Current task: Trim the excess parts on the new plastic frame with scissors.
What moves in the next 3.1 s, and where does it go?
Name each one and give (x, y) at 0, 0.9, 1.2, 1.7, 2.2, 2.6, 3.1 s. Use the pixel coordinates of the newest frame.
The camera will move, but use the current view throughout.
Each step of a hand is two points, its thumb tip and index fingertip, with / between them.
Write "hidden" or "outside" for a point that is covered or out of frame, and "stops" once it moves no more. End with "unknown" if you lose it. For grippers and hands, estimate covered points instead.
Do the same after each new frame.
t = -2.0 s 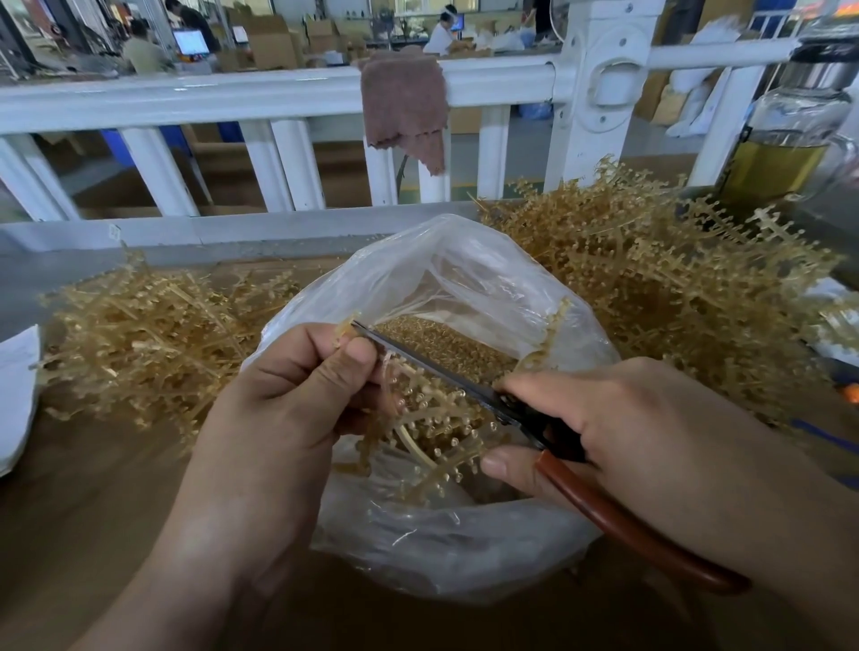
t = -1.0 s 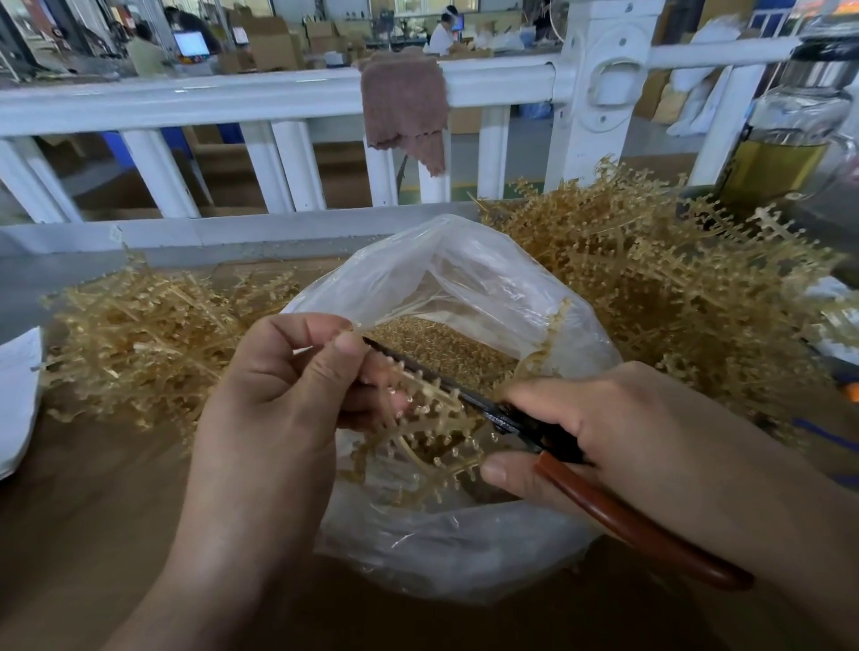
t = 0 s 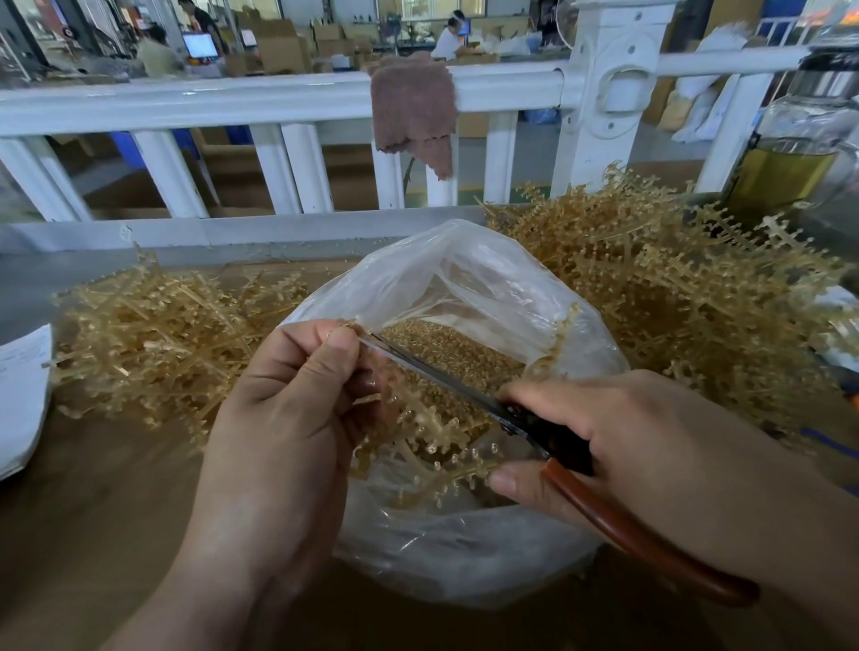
red-handled scissors: (542, 438) (536, 438) (537, 439) (523, 436) (525, 433) (530, 436) (532, 440)
right hand: (497, 485)/(493, 421) (484, 463)/(514, 451) (488, 460)/(528, 459) (482, 475)/(471, 407) (476, 462)/(485, 424) (476, 459)/(510, 444) (479, 464)/(539, 467)

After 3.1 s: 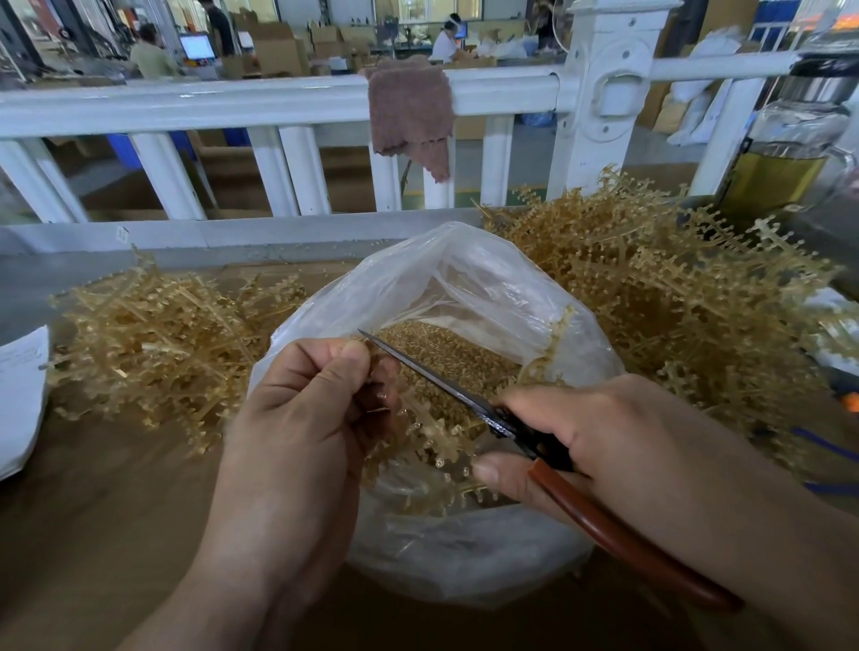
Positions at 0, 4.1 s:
red-handled scissors: (528, 439) (571, 363)
amber plastic sprue frame: (416, 425) (456, 379)
left hand: (360, 350)/(372, 370) (478, 413)/(435, 434)
right hand: (476, 462)/(534, 466) (491, 421)/(463, 329)

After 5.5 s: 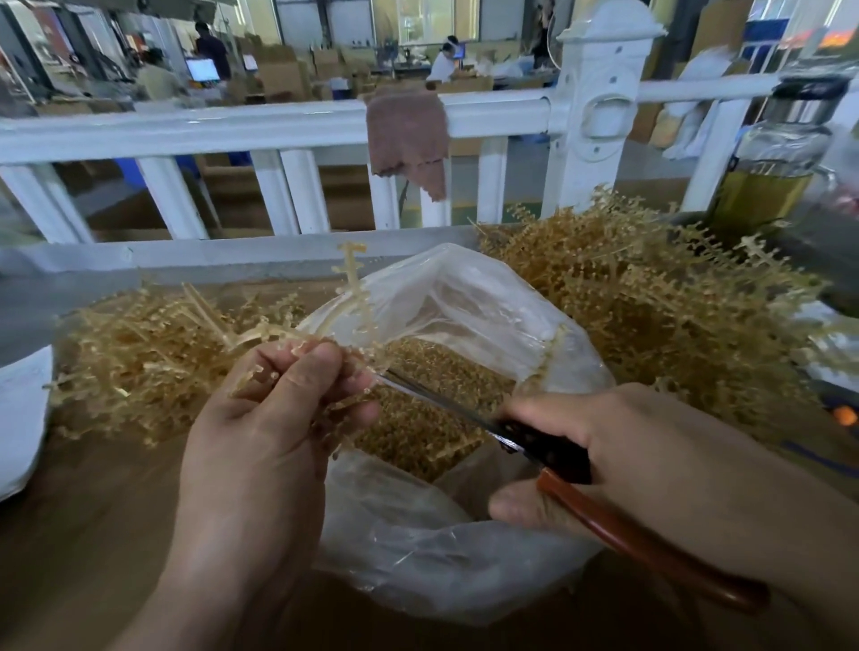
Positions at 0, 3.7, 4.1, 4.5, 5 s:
amber plastic sprue frame: (306, 336) hidden hidden hidden (335, 347)
right hand: (481, 513)/(495, 439) (498, 510)/(490, 427) (488, 497)/(501, 436) (481, 501)/(504, 446) (484, 483)/(504, 450)

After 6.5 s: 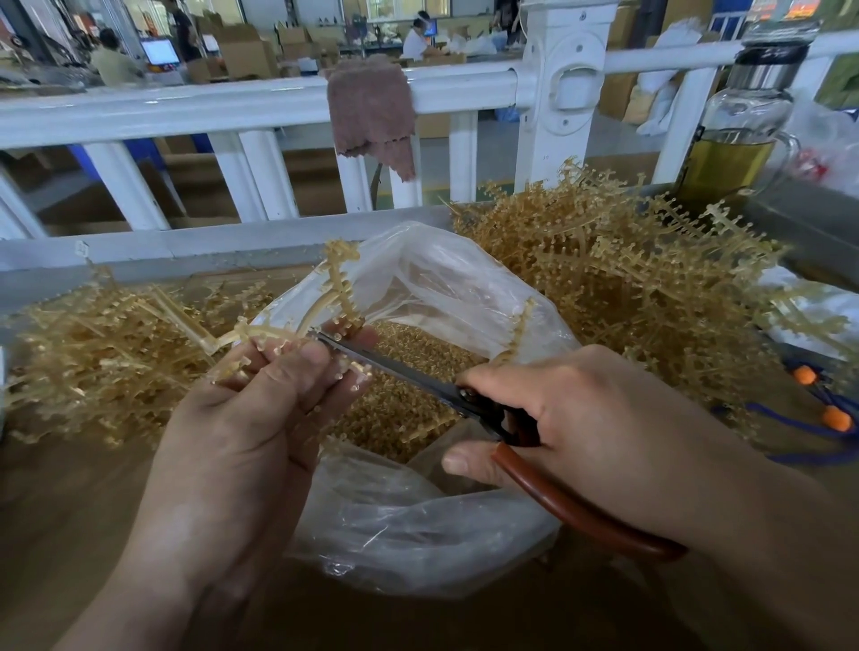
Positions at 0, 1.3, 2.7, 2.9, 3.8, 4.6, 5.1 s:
red-handled scissors: (495, 417) (495, 421) (508, 424) (510, 426) (519, 409) (495, 418) (494, 419)
amber plastic sprue frame: (293, 334) (297, 343) (309, 346) (311, 347) (313, 344) (293, 341) (291, 340)
left hand: (328, 355)/(318, 365) (335, 369)/(330, 380) (330, 357)/(332, 363) (331, 364)/(337, 372) (331, 365)/(326, 366) (308, 344)/(285, 364) (313, 331)/(294, 360)
right hand: (441, 454)/(471, 422) (446, 459)/(467, 423) (457, 464)/(473, 405) (449, 465)/(473, 432) (456, 437)/(457, 441) (448, 464)/(458, 402) (449, 467)/(456, 399)

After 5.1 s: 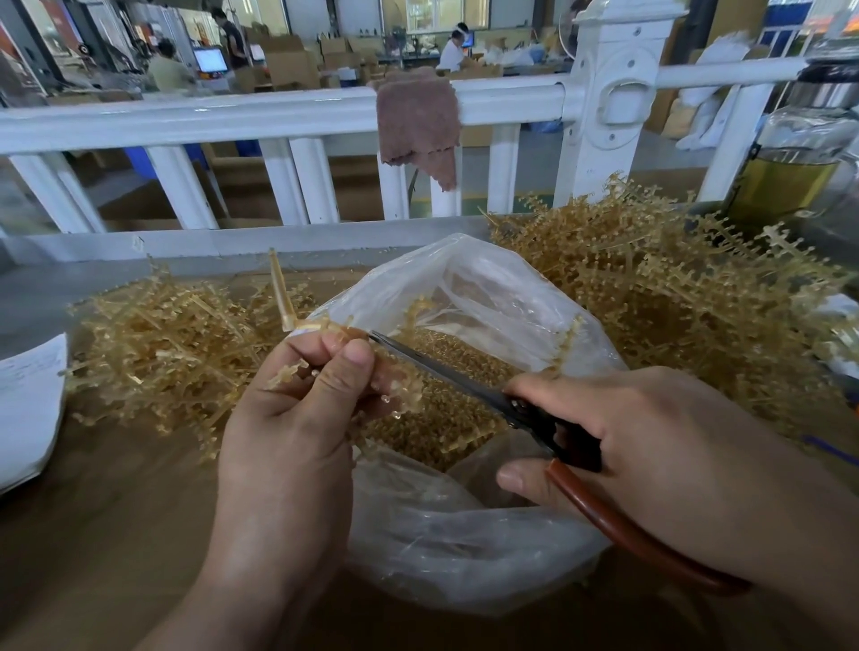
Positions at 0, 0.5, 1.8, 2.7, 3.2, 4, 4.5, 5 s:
red-handled scissors: (550, 434) (545, 434) (545, 434) (523, 440) (523, 437) (529, 440) (535, 434) (525, 435)
amber plastic sprue frame: (352, 342) (356, 342) (365, 346) (349, 346) (349, 345) (365, 348) stops
left hand: (372, 334)/(354, 362) (367, 348)/(367, 366) (370, 351)/(368, 359) (350, 348)/(339, 360) (351, 344)/(349, 359) (366, 353)/(365, 366) (354, 336)/(366, 359) (355, 343)/(357, 355)
right hand: (508, 480)/(505, 411) (494, 464)/(495, 406) (512, 477)/(497, 408) (481, 485)/(473, 400) (482, 486)/(480, 382) (489, 471)/(488, 411) (497, 475)/(502, 395) (477, 473)/(487, 398)

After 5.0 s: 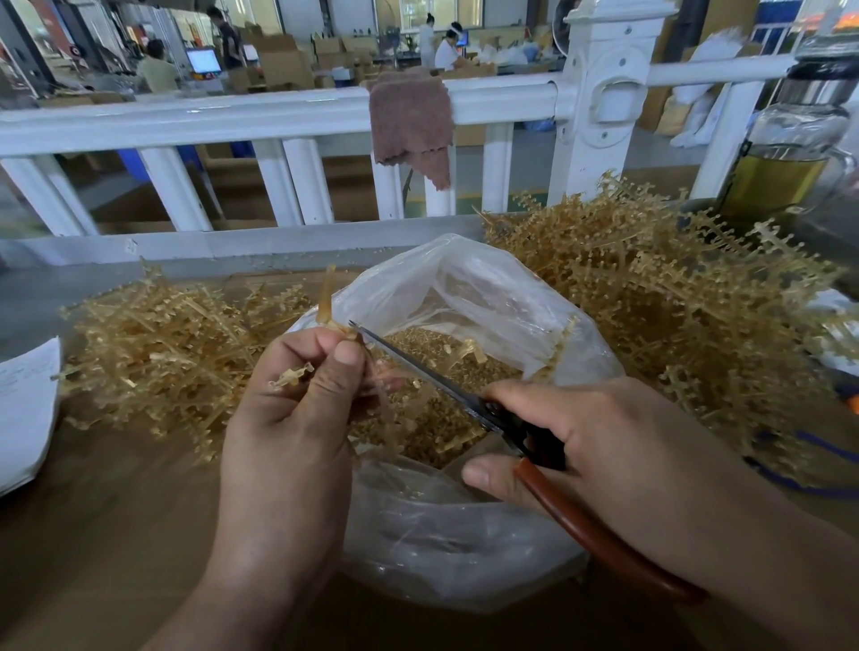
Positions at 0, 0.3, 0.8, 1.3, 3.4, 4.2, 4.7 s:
red-handled scissors: (518, 434) (521, 433) (523, 437) (526, 436) (559, 436) (535, 429) (531, 434)
amber plastic sprue frame: (360, 352) (363, 353) (365, 357) (367, 356) (331, 300) (347, 306) (348, 308)
left hand: (347, 344)/(350, 357) (355, 346)/(353, 355) (352, 352)/(358, 357) (359, 353)/(364, 357) (313, 327)/(317, 346) (336, 334)/(346, 363) (334, 328)/(347, 353)
right hand: (469, 473)/(481, 397) (472, 470)/(489, 405) (469, 469)/(495, 441) (470, 464)/(522, 454) (504, 496)/(464, 443) (477, 478)/(488, 408) (479, 481)/(481, 405)

